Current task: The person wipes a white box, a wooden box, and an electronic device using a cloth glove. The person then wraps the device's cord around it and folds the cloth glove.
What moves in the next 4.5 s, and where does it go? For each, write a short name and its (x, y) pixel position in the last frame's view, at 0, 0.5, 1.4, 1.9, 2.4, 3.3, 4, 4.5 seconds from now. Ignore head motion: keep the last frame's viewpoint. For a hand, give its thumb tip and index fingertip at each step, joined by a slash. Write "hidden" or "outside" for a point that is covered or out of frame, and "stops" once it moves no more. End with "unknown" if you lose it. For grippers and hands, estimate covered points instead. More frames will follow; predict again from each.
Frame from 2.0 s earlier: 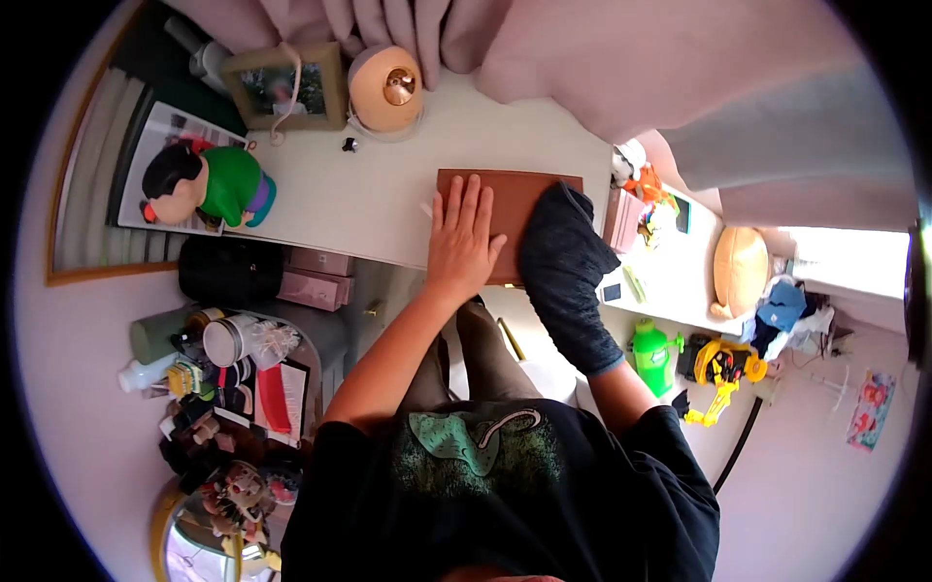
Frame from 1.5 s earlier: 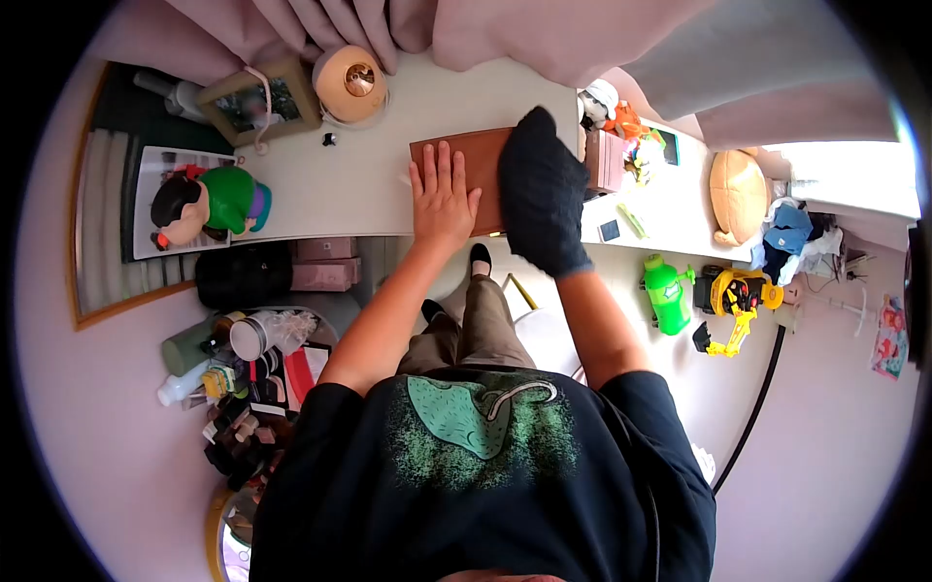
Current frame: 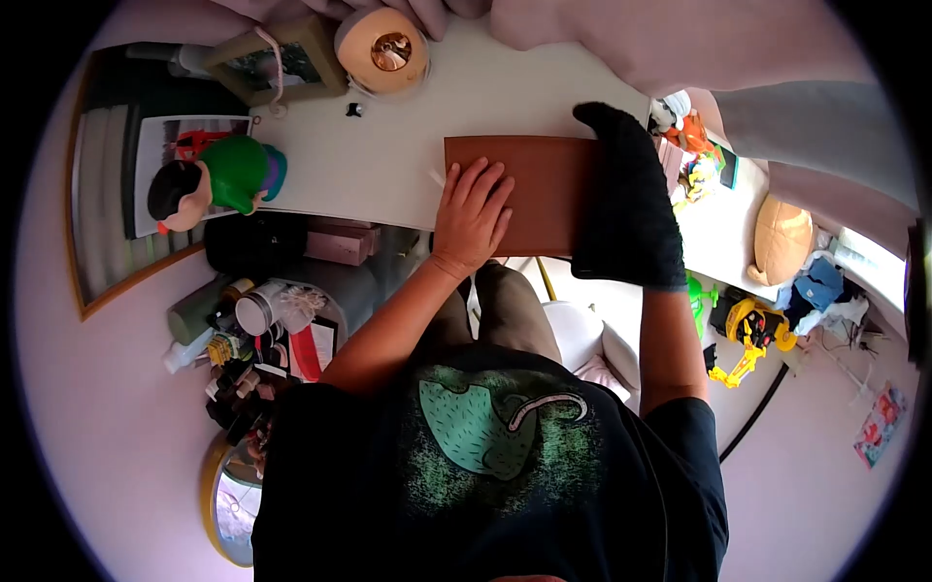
brown box with gold clasp: (521, 196) (508, 184) (502, 178) (501, 180) stops
dark cleaning cloth: (626, 201) (596, 259) (598, 209) (584, 168) (578, 153) (625, 316) (595, 364) (488, 324)
left hand: (505, 208)/(511, 178) (499, 170)/(527, 150) (523, 177)/(524, 130) (520, 177)/(520, 129) (521, 178)/(519, 130) (597, 357)/(611, 345) (588, 378)/(608, 363) (394, 295)/(408, 275)
right hand: (595, 203)/(606, 151) (576, 239)/(591, 209) (571, 159)/(572, 146) (554, 145)/(555, 116) (540, 122)/(544, 92) (636, 335)/(658, 308) (588, 365)/(614, 340) (638, 308)/(670, 277)

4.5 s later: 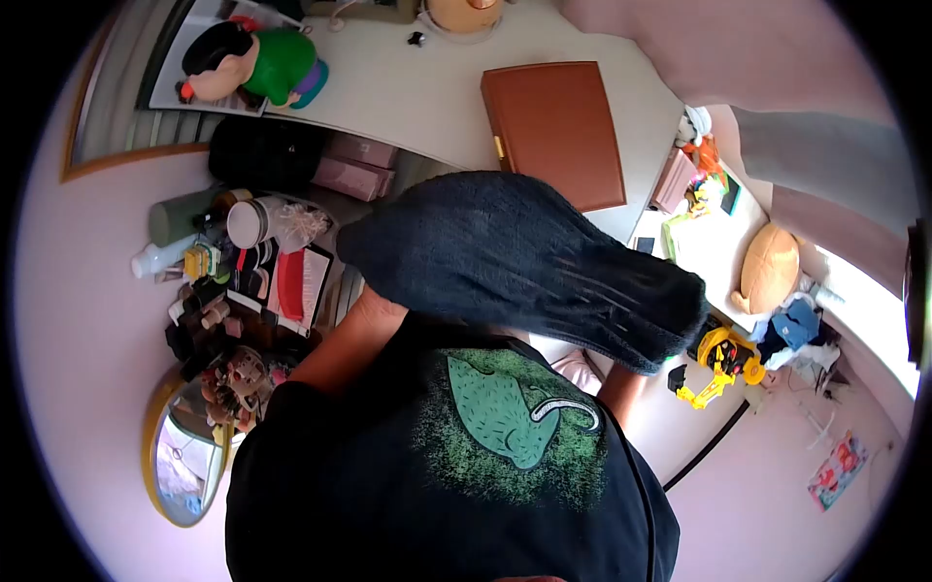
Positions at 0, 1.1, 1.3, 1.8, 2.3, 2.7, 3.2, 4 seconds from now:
brown box with gold clasp: (556, 134) (540, 121) (535, 123) (533, 123) (546, 133) (546, 133) (531, 162) (532, 156)
dark cleaning cloth: (517, 265) (560, 138) (562, 140) (556, 148) (640, 217) (667, 281) (621, 240) (625, 211)
left hand: (415, 224)/(433, 208) (490, 86)/(479, 77) (510, 144)/(506, 125) (507, 151)/(505, 128) (508, 290)/(519, 267) (584, 212)/(599, 197) (562, 203)/(585, 171) (566, 207)/(584, 173)
right hand: (669, 270)/(698, 248) (543, 119)/(561, 79) (541, 118)/(556, 81) (537, 123)/(549, 90) (624, 184)/(642, 157) (655, 255)/(668, 232) (613, 233)/(631, 216) (607, 193)/(626, 174)

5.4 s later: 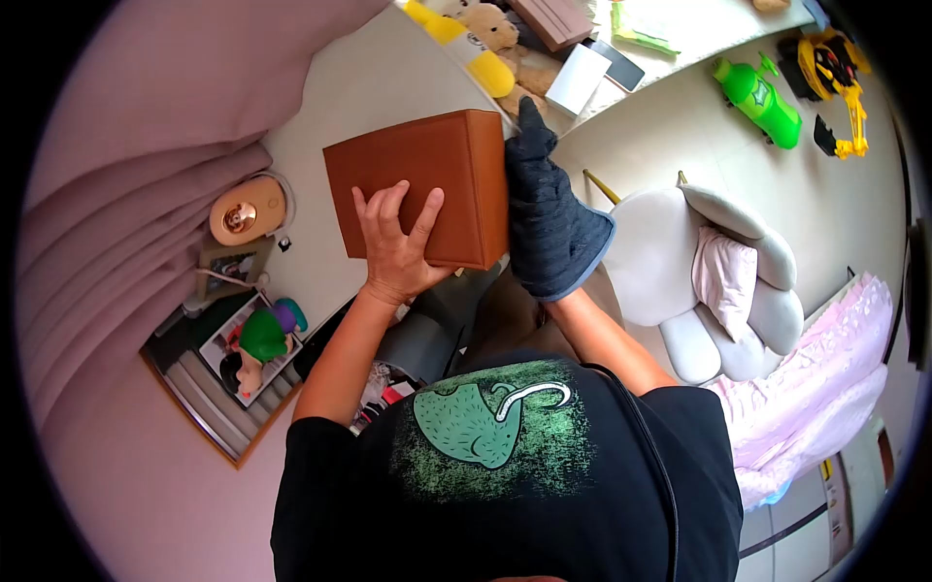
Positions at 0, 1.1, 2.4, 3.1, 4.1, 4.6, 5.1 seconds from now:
brown box with gold clasp: (422, 189) (430, 161) (423, 127) hidden (359, 141) (358, 151) (346, 158)
dark cleaning cloth: (549, 211) (537, 115) (531, 108) (494, 215) (455, 240) (429, 117) (394, 133)
left hand: (463, 254)/(444, 191) (495, 220)/(479, 136) (472, 133)/(453, 80) unknown
right hand: (513, 186)/(514, 135) (525, 89)/(533, 60) (505, 86)/(501, 63) (463, 218)/(462, 203) (417, 257)/(402, 230) (391, 104)/(384, 74) (349, 145)/(341, 110)

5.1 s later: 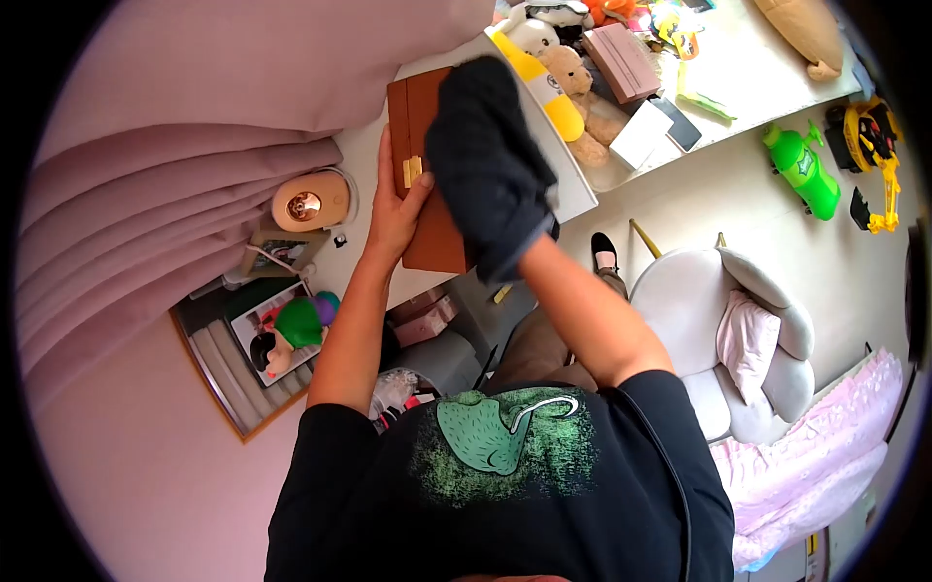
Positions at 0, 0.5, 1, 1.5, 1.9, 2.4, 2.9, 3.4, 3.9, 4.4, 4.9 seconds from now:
brown box with gold clasp: (428, 172) (432, 173) (385, 132) (403, 156) (406, 176) (421, 166) (407, 211) (402, 206) (385, 235) (382, 247) (404, 255)
dark cleaning cloth: (488, 163) (522, 236) (456, 171) (421, 197) (449, 149) (516, 291) (578, 278) (516, 194) (454, 175) (439, 209) (506, 223)
left hand: (431, 167)/(390, 123) (434, 172)/(380, 126) (466, 219)/(394, 170) (470, 215)/(403, 172) (463, 219)/(388, 167) (483, 197)/(385, 142) (439, 221)/(327, 178) (440, 246)/(320, 209) (433, 256)/(322, 232) (427, 275)/(325, 247) (337, 271)/(311, 226)
right hand: (445, 165)/(443, 129) (493, 238)/(484, 201) (411, 196)/(401, 181) (374, 192)/(355, 152) (408, 153)/(387, 116) (467, 287)/(448, 207) (519, 221)/(479, 158) (475, 203)/(437, 159) (405, 195)/(410, 177) (394, 229)/(378, 174) (452, 230)/(410, 175)

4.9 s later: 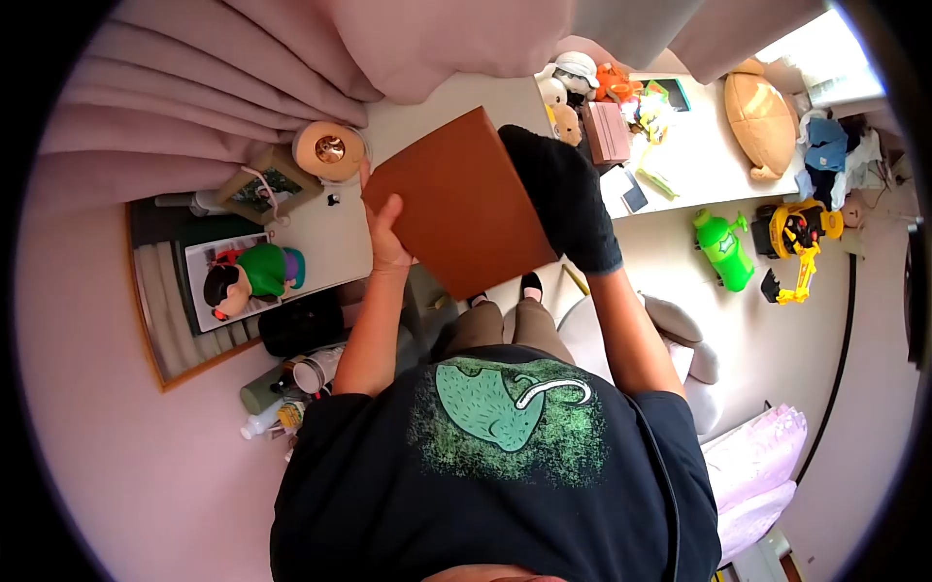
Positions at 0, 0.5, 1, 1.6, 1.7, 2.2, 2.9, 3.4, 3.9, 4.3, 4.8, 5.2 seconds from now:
brown box with gold clasp: (463, 204) (480, 258) (480, 241) (482, 133) (475, 126) (453, 136) (472, 149) (388, 250) (349, 340) (527, 330) (640, 259) (682, 172)
dark cleaning cloth: (568, 196) (539, 178) (562, 186) (604, 246) (572, 240) (553, 242) (565, 296) (553, 226) (469, 167) stops
left hand: (409, 194)/(374, 156) (414, 203)/(441, 188) (398, 187)/(432, 167) (382, 169)/(422, 142) (386, 166)/(427, 137) (373, 173)/(406, 138) (363, 199)/(391, 156) (319, 309)/(323, 278) (319, 386)/(284, 372) (479, 389)/(468, 375) (599, 278)/(637, 288) (531, 176)/(541, 141)
right hand: (534, 188)/(526, 142) (528, 170)/(518, 138) (529, 156)/(511, 112) (582, 281)/(596, 238) (559, 275)/(567, 230) (529, 282)/(535, 235) (514, 298)/(552, 232) (460, 248)/(458, 191) (495, 163)/(491, 156) (620, 279)/(552, 298) (690, 292)/(663, 279) (705, 179)/(692, 178)

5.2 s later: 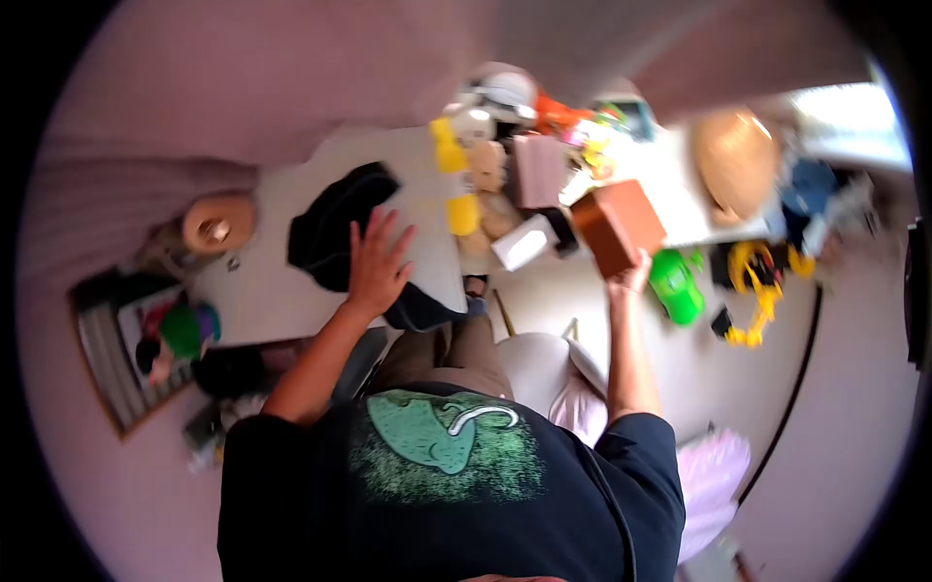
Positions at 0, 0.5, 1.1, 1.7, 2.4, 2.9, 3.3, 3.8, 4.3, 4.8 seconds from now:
brown box with gold clasp: (619, 227) (627, 191) (603, 196) stops
dark cleaning cloth: (349, 236) (349, 236) (343, 243) (356, 243) (352, 259) (352, 265) (319, 247) (315, 251) (328, 246) (329, 270)
round peach electronic device: (218, 224) (218, 224) (218, 224) (220, 220) (291, 247) (298, 245) (299, 245) (301, 245) (300, 250) (293, 261)
left hand: (408, 262)/(417, 225) (396, 260)/(403, 229) (347, 268)/(340, 249) (213, 226)/(183, 214) (286, 273)/(250, 236) (291, 280)/(245, 242) (280, 267)/(257, 235) (300, 270)/(254, 237) (285, 276)/(258, 221) (280, 288)/(242, 262)
right hand: (643, 244)/(629, 237) (636, 204)/(623, 199) (416, 242)/(414, 236) (372, 251)/(372, 250) (393, 232)/(385, 202) (328, 264)/(320, 224) (272, 257)/(256, 237) (265, 262)/(256, 229) (271, 253)/(260, 219) (275, 288)/(260, 252)

